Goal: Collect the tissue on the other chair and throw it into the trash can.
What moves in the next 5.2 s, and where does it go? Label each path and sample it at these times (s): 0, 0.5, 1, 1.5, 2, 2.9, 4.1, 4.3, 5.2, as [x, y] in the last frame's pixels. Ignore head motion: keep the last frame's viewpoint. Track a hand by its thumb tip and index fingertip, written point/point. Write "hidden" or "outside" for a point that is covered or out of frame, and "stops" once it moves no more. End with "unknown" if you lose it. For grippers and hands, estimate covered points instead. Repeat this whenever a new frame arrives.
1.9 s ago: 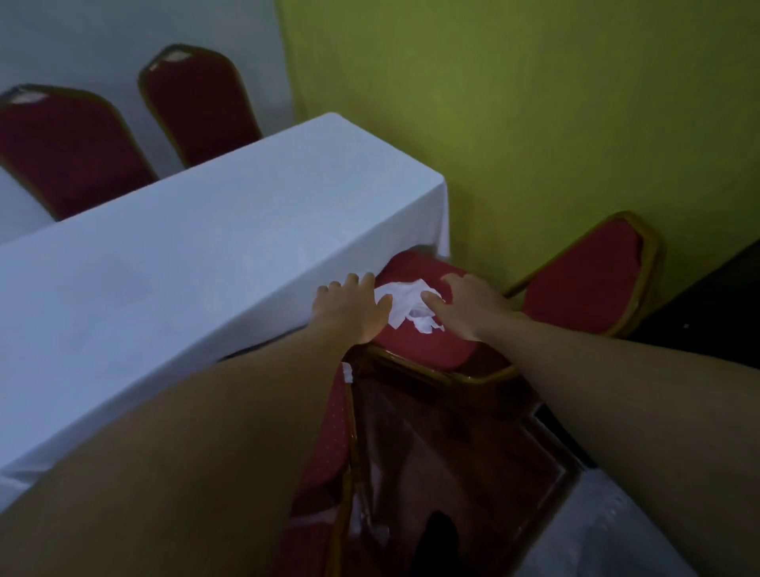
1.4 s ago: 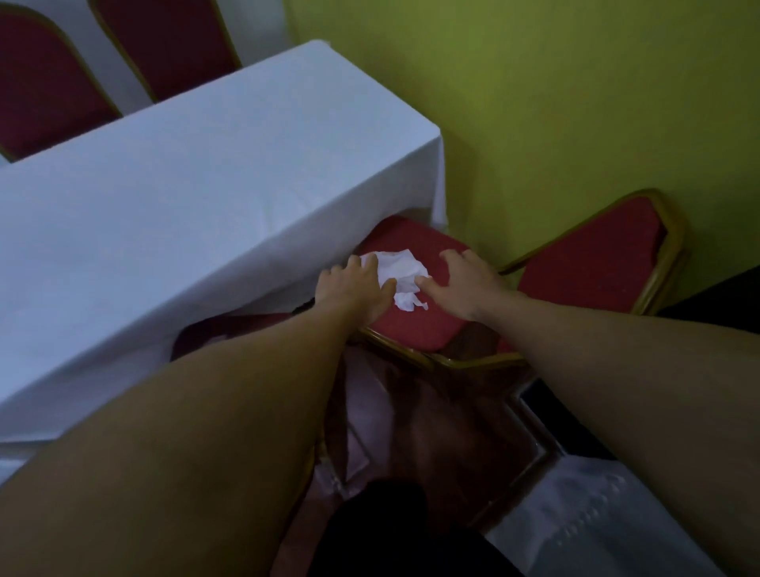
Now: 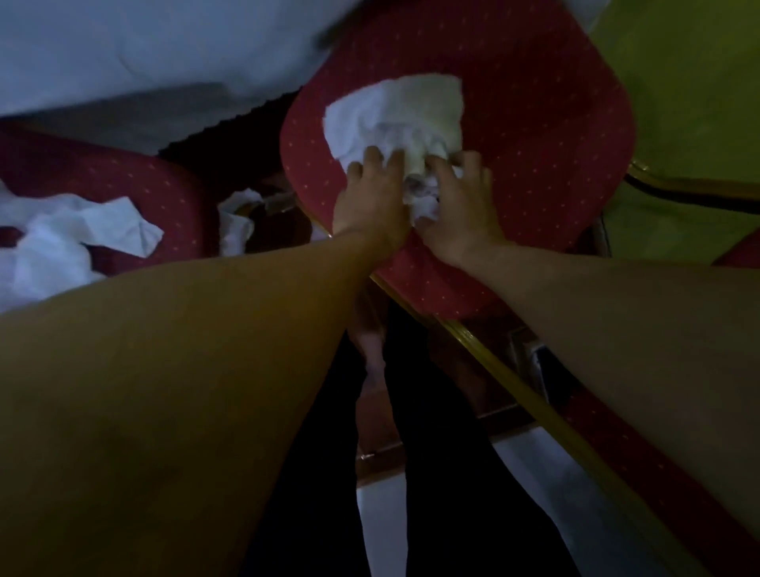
white tissue: [398, 131] [265, 179] outside [52, 250] outside hidden hidden hidden hidden
pile of white tissues: [65, 244] [65, 244] [5, 248] [88, 212] [69, 233] outside outside outside hidden
left hand: [401, 210]/[396, 152] [249, 226]/[242, 216] [50, 310]/outside [67, 291]/[39, 261] outside unknown
right hand: [415, 218]/[428, 165] [274, 232]/[278, 224] [56, 328]/outside [63, 302]/[47, 265] outside unknown

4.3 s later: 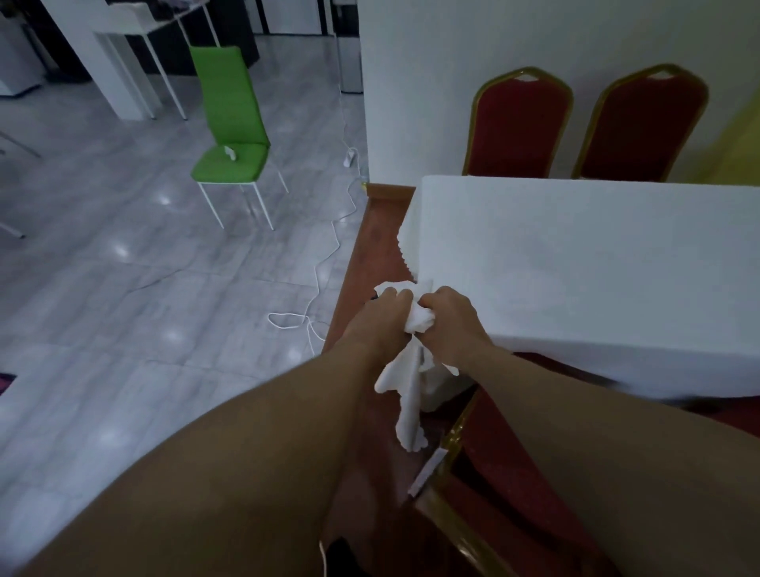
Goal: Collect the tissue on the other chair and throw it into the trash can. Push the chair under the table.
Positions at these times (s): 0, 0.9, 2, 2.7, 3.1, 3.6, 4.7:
white tissue: [416, 312] [375, 230] [396, 285] [401, 313] [400, 314] [395, 325] [395, 325]
pile of white tissues: [413, 309] [370, 224] [396, 279] [400, 305] [396, 306] [395, 326] [395, 326]
left hand: [407, 327]/[406, 306] [362, 237]/[361, 222] [376, 282]/[385, 273] [390, 314]/[397, 292] [389, 319]/[400, 300] [389, 311]/[398, 300] [411, 164]/[425, 147]
right hand: [419, 319]/[422, 321] [370, 228]/[369, 227] [381, 285]/[381, 286] [389, 310]/[404, 310] [392, 314]/[411, 307] [390, 309]/[398, 308] [409, 163]/[437, 153]

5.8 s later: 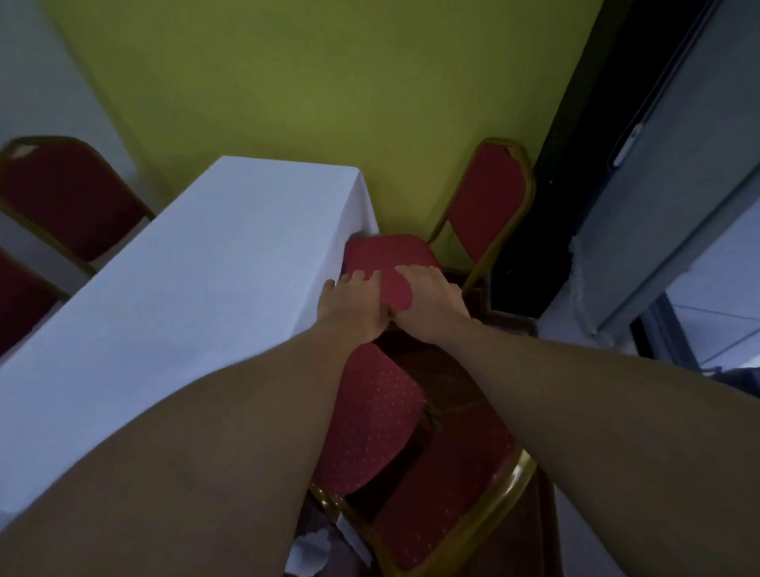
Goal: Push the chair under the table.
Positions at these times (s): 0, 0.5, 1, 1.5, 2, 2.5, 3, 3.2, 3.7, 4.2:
left hand: [388, 304]/[379, 279] [450, 285]/[437, 258] [506, 256]/[487, 233] [474, 223]/[457, 213] [448, 196]/[430, 196] [440, 192]/[423, 200] [432, 195]/[416, 206] [436, 201]/[421, 213] [463, 223]/[455, 239] [481, 228]/[477, 249]
right hand: [392, 311]/[391, 289] [453, 285]/[453, 255] [509, 262]/[499, 244] [477, 227]/[469, 207] [451, 199]/[440, 187] [441, 200]/[425, 186] [433, 197]/[418, 186] [436, 197]/[420, 189] [452, 198]/[443, 198] [464, 201]/[458, 196]

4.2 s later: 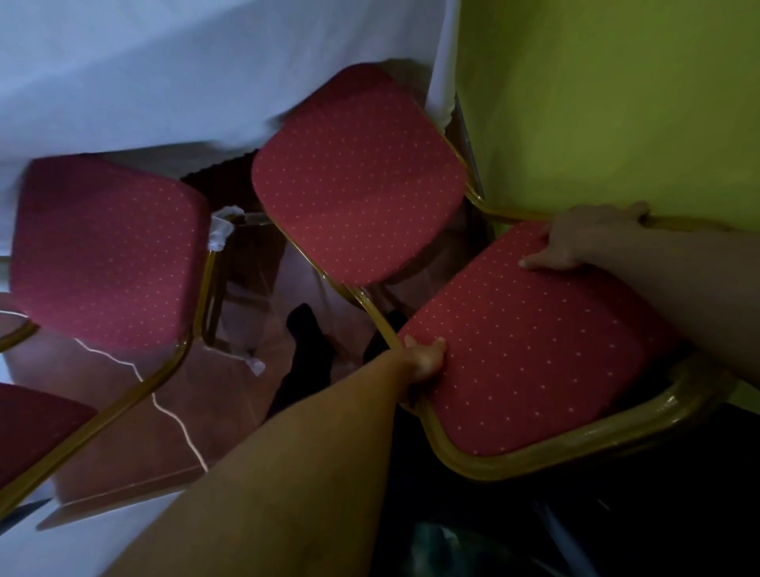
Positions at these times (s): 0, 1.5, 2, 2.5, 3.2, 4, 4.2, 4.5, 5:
red chair with gold frame: [360, 176] [349, 150] [367, 138] stops
red chair with gold frame: [110, 250] [110, 250] [110, 250] [110, 250] [110, 250] [128, 249] [127, 250] [123, 247] [138, 224]
left hand: [442, 336]/[410, 335] [321, 265]/[309, 253] [184, 227]/[176, 178] [44, 244]/[36, 184] outside outside outside outside outside
right hand: [513, 266]/[552, 237] [401, 246]/[438, 235] [194, 220]/[250, 193] [65, 248]/[140, 211] outside/[21, 286] outside/[30, 425] outside/[26, 436] outside/[33, 435] [7, 412]/[122, 388]

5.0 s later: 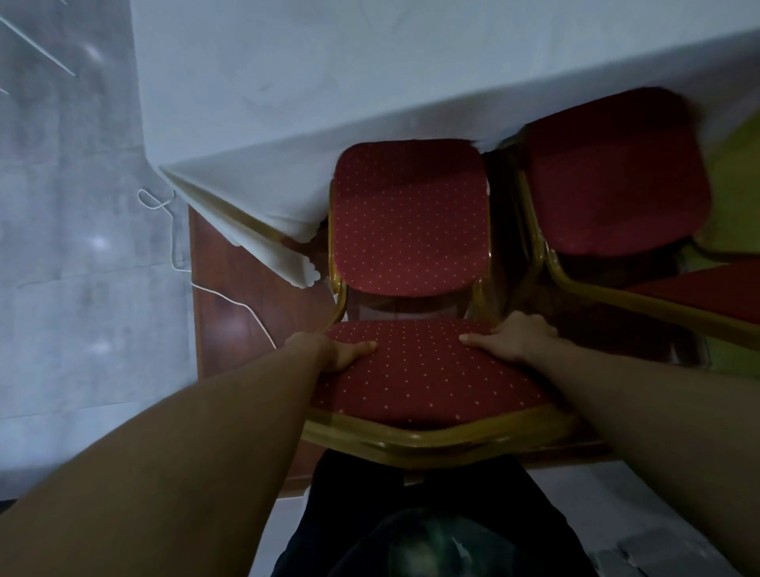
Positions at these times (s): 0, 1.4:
left hand: [387, 342]/[327, 351] [423, 336]/[382, 316]
right hand: [453, 332]/[495, 338] [517, 323]/[539, 308]

